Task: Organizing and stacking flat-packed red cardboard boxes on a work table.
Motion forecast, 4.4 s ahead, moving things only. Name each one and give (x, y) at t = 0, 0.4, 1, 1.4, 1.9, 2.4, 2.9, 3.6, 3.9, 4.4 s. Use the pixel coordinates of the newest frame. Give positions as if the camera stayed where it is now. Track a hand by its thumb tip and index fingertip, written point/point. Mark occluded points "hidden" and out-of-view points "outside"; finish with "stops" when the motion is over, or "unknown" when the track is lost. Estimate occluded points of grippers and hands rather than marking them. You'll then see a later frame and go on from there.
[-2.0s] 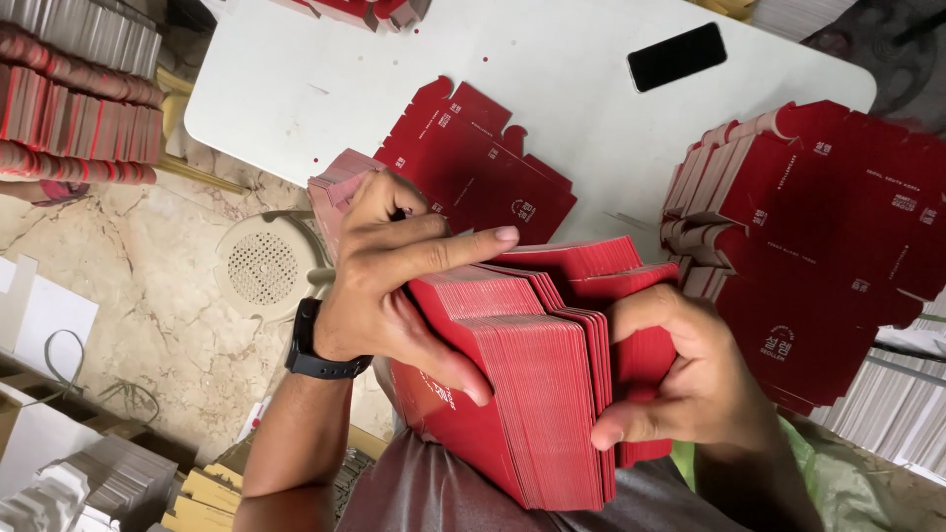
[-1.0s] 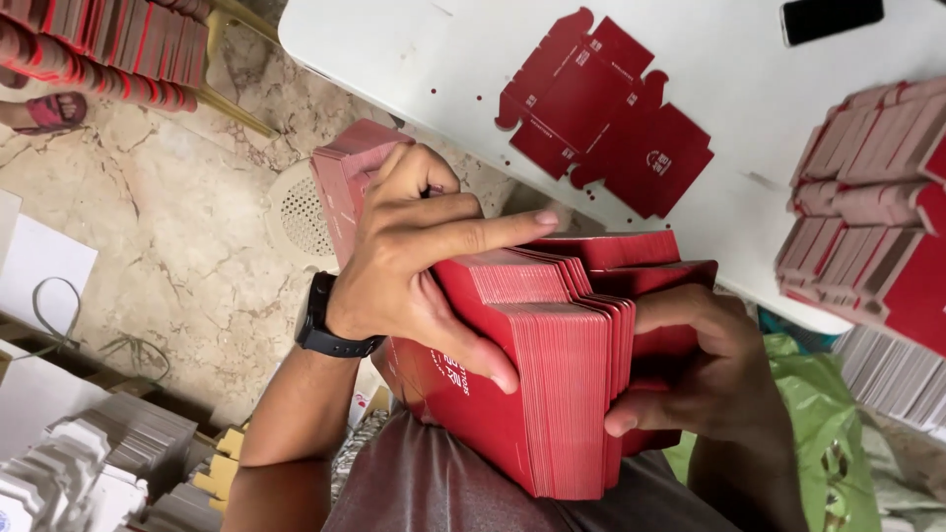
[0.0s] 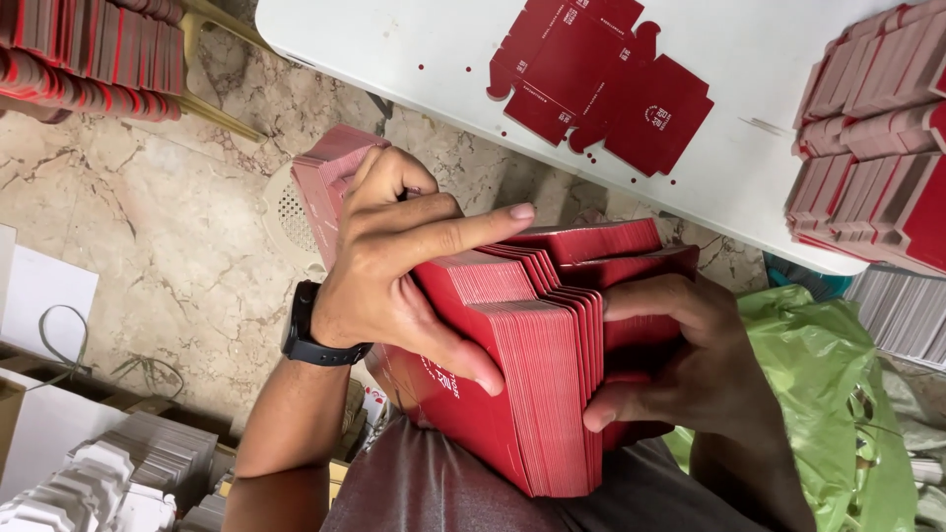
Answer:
thick bundle of flat red boxes: (488, 322) (506, 309) (646, 185) (789, 107) outside outside outside outside outside outside
left hand: (492, 408)/(515, 215) (510, 398)/(537, 199) (648, 285)/(666, 49) (810, 203)/outside outside outside outside outside outside outside
right hand: (590, 425)/(602, 309) (605, 410)/(615, 302) (785, 289)/(754, 181) (894, 212)/(906, 83) outside outside outside (906, 10)/outside outside (884, 37)/outside

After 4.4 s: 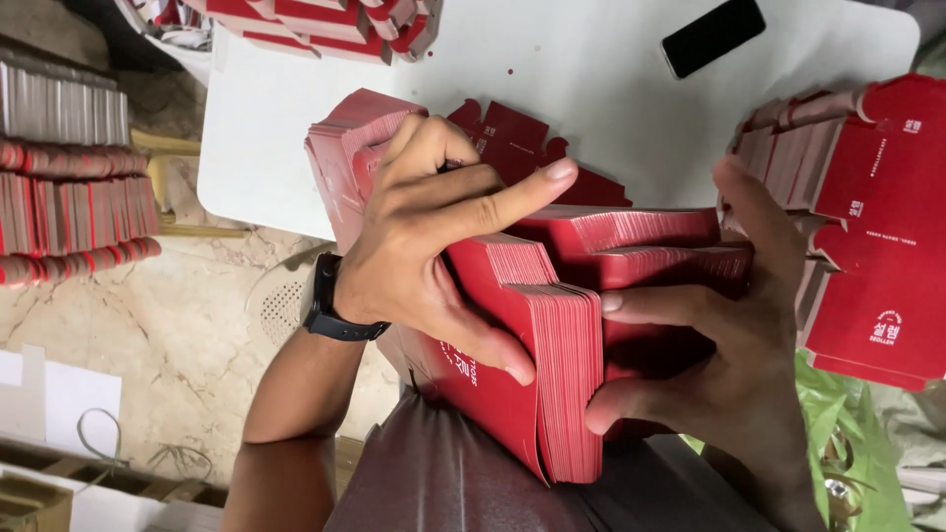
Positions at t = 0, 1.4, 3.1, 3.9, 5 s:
thick bundle of flat red boxes: (495, 296) (593, 348) (605, 235) (502, 214) (503, 232)
left hand: (525, 396)/(557, 170) (723, 452)/(729, 323) (513, 228)/(478, 149) (389, 184)/(367, 157) (363, 197)/(341, 151)
right hand: (590, 418)/(622, 304) (761, 398)/(816, 370) (722, 306)/(715, 274) (569, 232)/(598, 194) (570, 242)/(620, 221)

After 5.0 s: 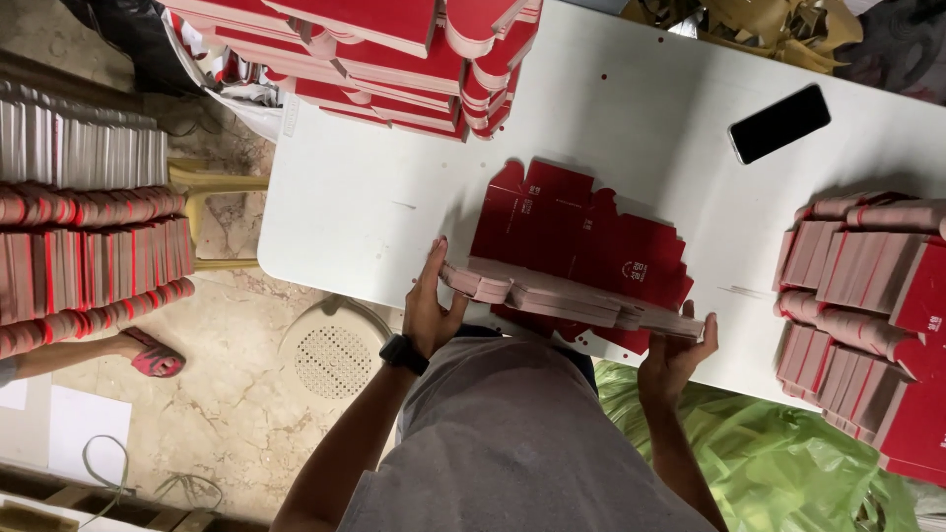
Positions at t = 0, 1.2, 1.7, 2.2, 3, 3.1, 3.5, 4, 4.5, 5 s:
thick bundle of flat red boxes: (569, 300) outside outside outside outside outside hidden hidden hidden hidden
thin stack of flat red boxes: (579, 244) (579, 244) (579, 244) (579, 244) (581, 288) (580, 303) (642, 287) (662, 293) (656, 291) (604, 290)
left hand: (460, 286)/(445, 244) outside outside outside (519, 264)/(488, 236) (536, 270)/(506, 241) (543, 261)/(541, 238) (570, 250)/(573, 206) (567, 251)/(555, 220) (545, 272)/(530, 256)
right hand: (657, 332)/(716, 320) outside outside outside (648, 337)/(668, 349) (647, 346)/(661, 360) (698, 358)/(721, 361) (710, 352)/(772, 354) (714, 358)/(741, 352) (769, 408)/(771, 408)

